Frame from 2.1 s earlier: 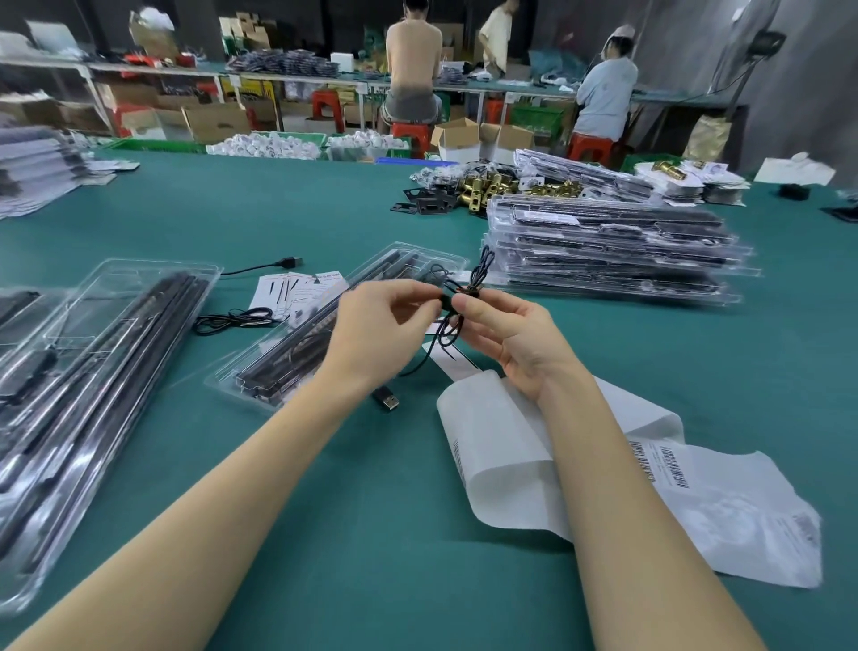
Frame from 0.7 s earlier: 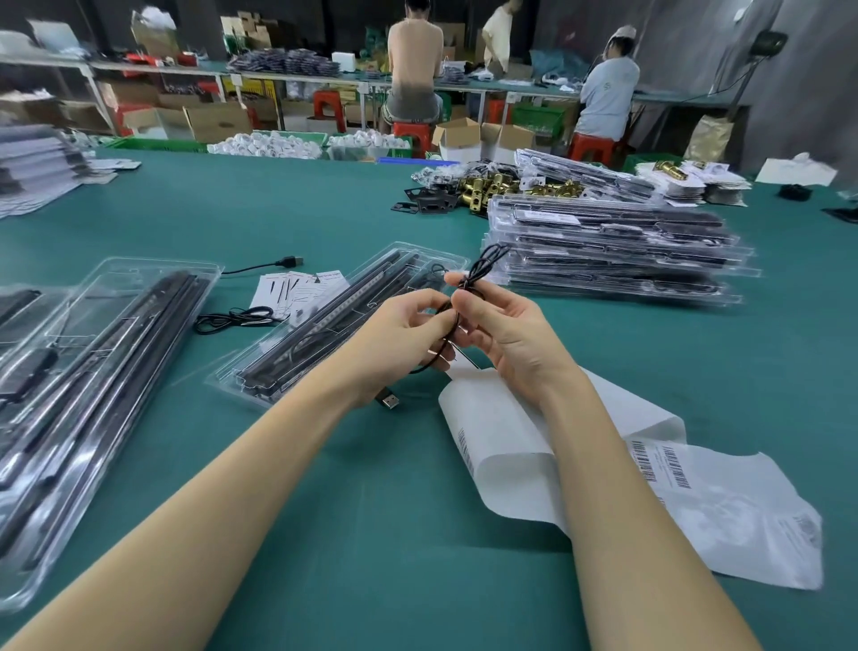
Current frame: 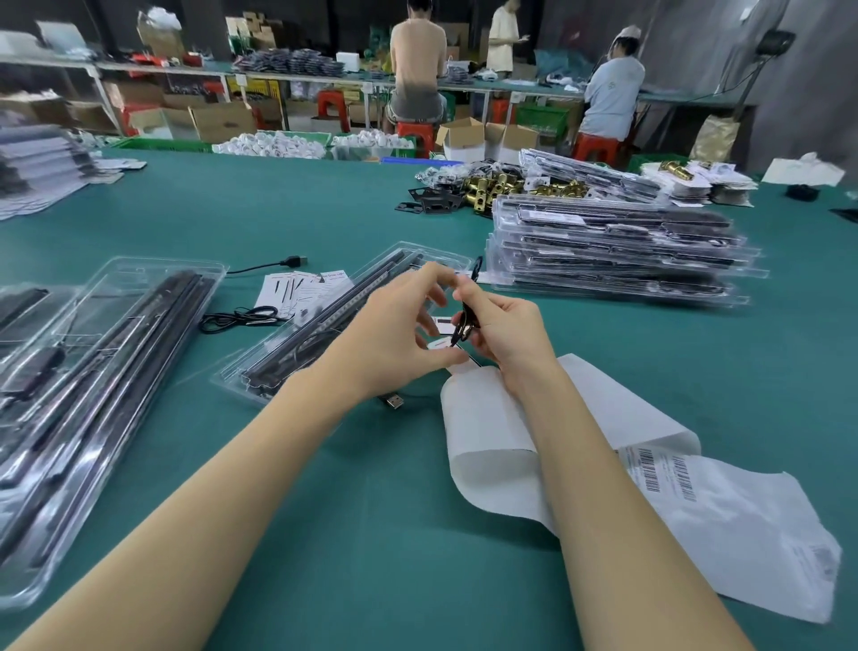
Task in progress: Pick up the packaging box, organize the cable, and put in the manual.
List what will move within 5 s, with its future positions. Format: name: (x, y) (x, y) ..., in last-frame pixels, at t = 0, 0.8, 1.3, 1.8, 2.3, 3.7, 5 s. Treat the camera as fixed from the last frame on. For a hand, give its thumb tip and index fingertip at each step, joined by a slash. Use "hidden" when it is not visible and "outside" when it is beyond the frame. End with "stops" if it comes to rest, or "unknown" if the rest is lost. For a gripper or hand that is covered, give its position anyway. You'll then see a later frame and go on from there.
clear plastic clamshell box with black lamp parts: (341, 325) (341, 325) (341, 325) (341, 325) (365, 318) (350, 313) (362, 315)
bundled black USB cable: (466, 309) (450, 321) (434, 300) (424, 305) (412, 304) (370, 318) (337, 356)
left hand: (469, 356)/(461, 287) (444, 344)/(452, 300) (438, 322)/(433, 302) (438, 327)/(393, 303) (381, 384)/(361, 351) (330, 340)/(320, 322) (333, 339)/(329, 329)
right hand: (456, 277)/(450, 311) (465, 302)/(455, 316) (465, 300)/(448, 285) (424, 314)/(419, 297) (417, 313)/(416, 285) (377, 330)/(372, 300) (355, 348)/(337, 338)

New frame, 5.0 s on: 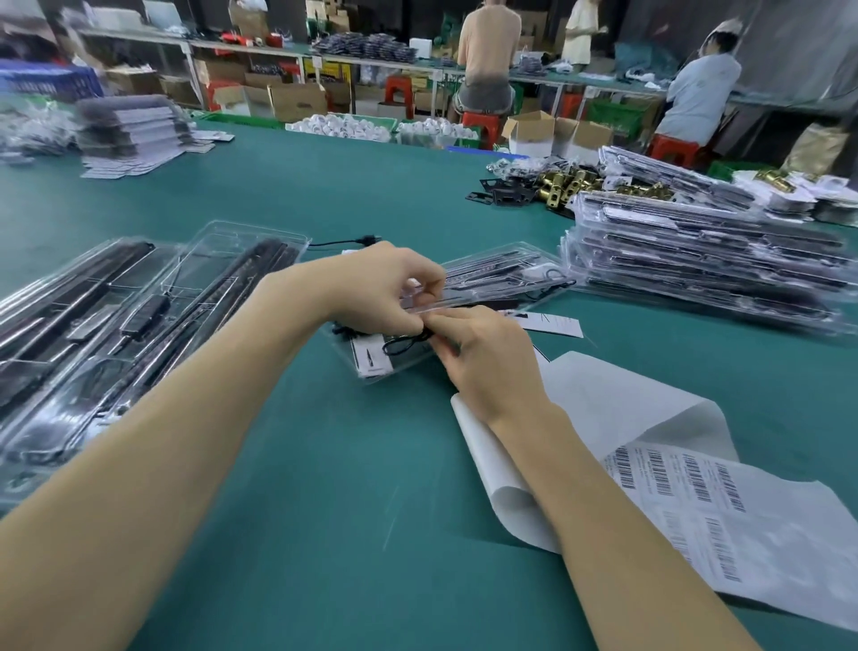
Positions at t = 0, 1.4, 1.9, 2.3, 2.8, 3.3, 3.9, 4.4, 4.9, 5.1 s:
clear plastic clamshell box with black lamp parts: (449, 298) (440, 298) (442, 301) (442, 301) (454, 313) (474, 327) stops
left hand: (413, 319)/(412, 308) (383, 345)/(407, 340) (402, 341)/(414, 335) (405, 343)/(406, 334) (383, 347)/(397, 340) (394, 345)/(414, 332) (412, 347)/(404, 331) (385, 342)/(397, 334) (419, 349)/(408, 334) (412, 351)/(404, 335)
right hand: (432, 330)/(414, 318) (434, 340)/(411, 322) (426, 341)/(405, 320) (459, 347)/(454, 327) (448, 335)/(460, 348) (456, 348)/(461, 343) (437, 346)/(433, 345) (447, 343)/(426, 339) stops

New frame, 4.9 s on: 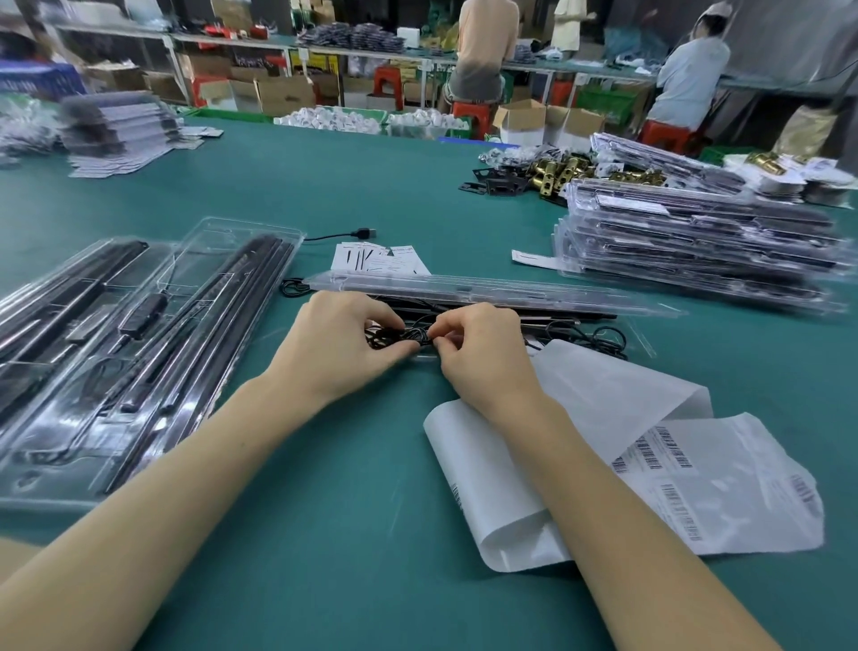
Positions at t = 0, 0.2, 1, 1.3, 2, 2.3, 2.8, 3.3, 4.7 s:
white barcode label sheet: (622, 454) (622, 454) (622, 454) (622, 454) (662, 486) (659, 497) stops
left hand: (418, 339)/(407, 325) (411, 341)/(403, 326) (404, 344)/(425, 330) (394, 347)/(409, 337) (424, 340)/(435, 327) (421, 336)/(414, 315) (422, 335)/(409, 321) (425, 332)/(412, 319) (400, 339)/(404, 341)
right hand: (442, 336)/(426, 334) (443, 335)/(424, 332) (426, 339)/(412, 334) (411, 338)/(408, 340) (494, 337)/(484, 320) (497, 344)/(481, 328) (487, 344)/(467, 337) (485, 352)/(467, 338) (472, 349)/(468, 346)

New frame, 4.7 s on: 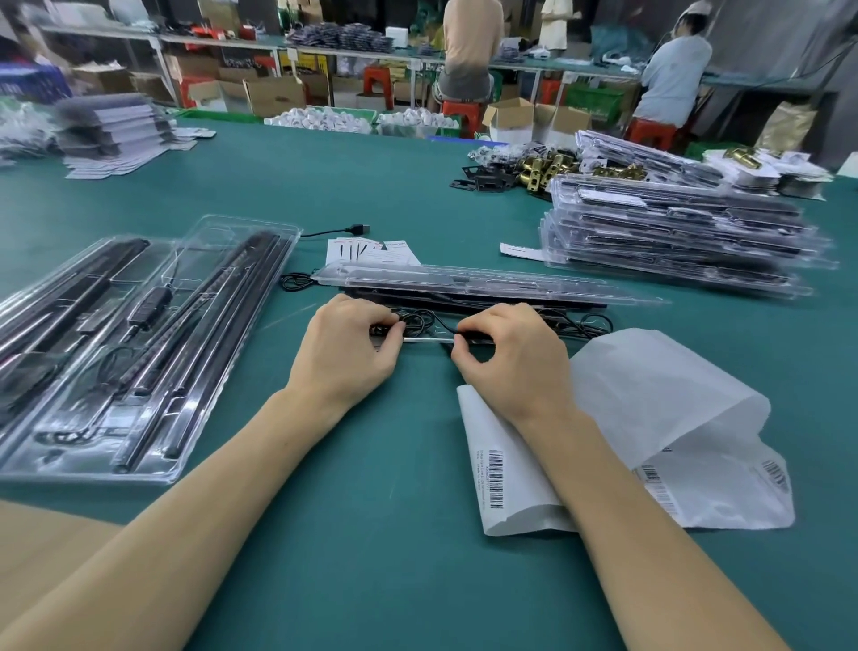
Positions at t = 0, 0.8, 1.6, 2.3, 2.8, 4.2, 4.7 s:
bundled black USB cable: (413, 323) (409, 323) (423, 325) (432, 328) (428, 325) (434, 326) (408, 324)
small white manual card: hidden hidden hidden hidden hidden (521, 334) (440, 315)
white barcode label sheet: (627, 435) (627, 435) (627, 435) (627, 435) (627, 435) (648, 465) (564, 437)
left hand: (395, 325)/(398, 328) (404, 342)/(400, 316) (411, 322)/(420, 310) (426, 330)/(429, 307) (430, 323)/(429, 310) (429, 318)/(431, 300) (425, 331)/(412, 312)
right hand: (463, 332)/(458, 330) (463, 331)/(459, 328) (427, 335)/(435, 306) (438, 335)/(439, 320) (472, 287)/(454, 293) (527, 326)/(522, 323) (475, 326)/(459, 294)

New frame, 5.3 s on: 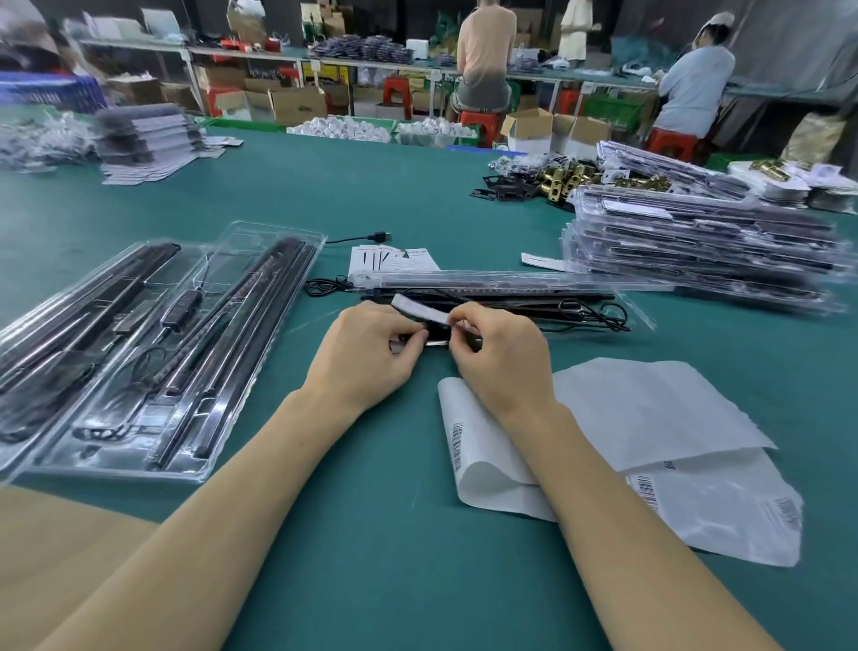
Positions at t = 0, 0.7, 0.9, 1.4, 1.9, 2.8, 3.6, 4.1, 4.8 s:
bundled black USB cable: (432, 333) (413, 347) (412, 348) hidden hidden hidden hidden hidden hidden
small white manual card: (424, 311) (407, 322) (408, 324) (412, 327) (421, 328) (421, 324) (427, 325) (428, 325) (417, 322)
white barcode label sheet: (619, 452) (619, 452) (619, 452) (619, 452) (571, 461) (570, 475) (570, 475) (570, 475) (626, 473)
left hand: (419, 333)/(423, 341) (415, 339)/(417, 340) (416, 335)/(377, 330) (412, 339)/(393, 334) (407, 343)/(406, 330) (402, 329)/(411, 307) (420, 331)/(408, 322) (416, 330)/(432, 315) (412, 317)/(412, 328)
right hand: (462, 324)/(452, 316) (430, 345)/(414, 321) (429, 352)/(414, 323) (420, 355)/(415, 322) (408, 361)/(410, 322) (404, 364)/(421, 331) (407, 371)/(428, 329) (424, 356)/(422, 352) (493, 332)/(494, 320)

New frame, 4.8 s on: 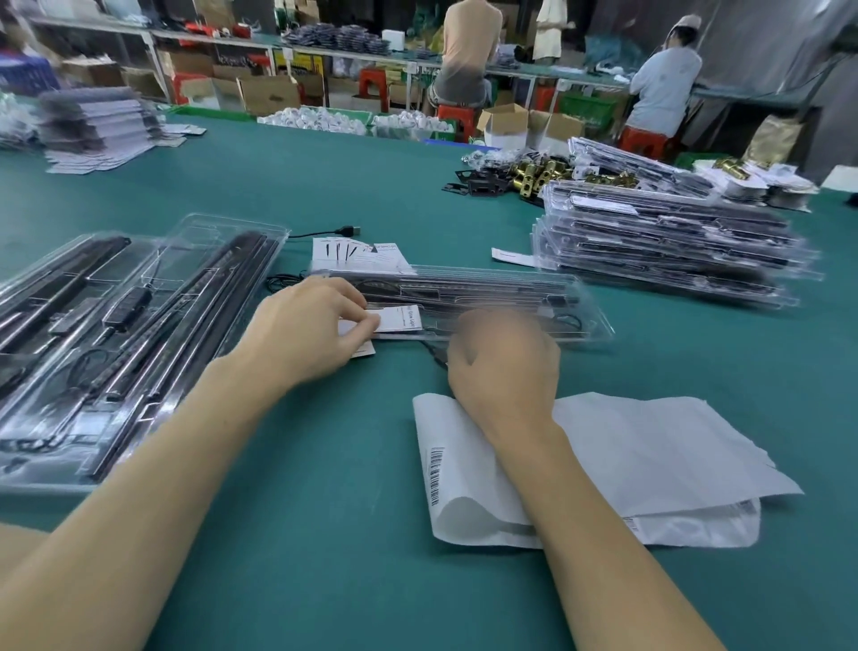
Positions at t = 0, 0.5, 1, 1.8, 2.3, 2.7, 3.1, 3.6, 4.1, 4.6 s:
clear plastic clamshell box with black lamp parts: (449, 303) (451, 304) (442, 304) (451, 293) (451, 306) (449, 304) (452, 293) (459, 287) (464, 284) (467, 285)
small white manual card: (382, 319) (357, 319) (349, 321) (352, 319) (345, 315) (371, 317) (372, 312) stops
white barcode label sheet: (590, 470) (617, 459) (680, 466) (675, 465) (648, 458) (635, 459) stops
left hand: (378, 314)/(378, 325) (462, 330)/(461, 322) (479, 333)/(451, 327) (481, 327)/(456, 320) (416, 311)/(438, 307) (297, 308)/(287, 314) (309, 317)/(306, 297) (307, 311)/(308, 297) (301, 306)/(304, 291) (312, 298)/(314, 287)
right hand: (460, 329)/(462, 316) (484, 324)/(473, 323) (606, 327)/(601, 337) (595, 316)/(602, 311) (455, 332)/(448, 326) (440, 329)/(455, 330) (434, 334)/(452, 331) (437, 334)/(450, 316) stops

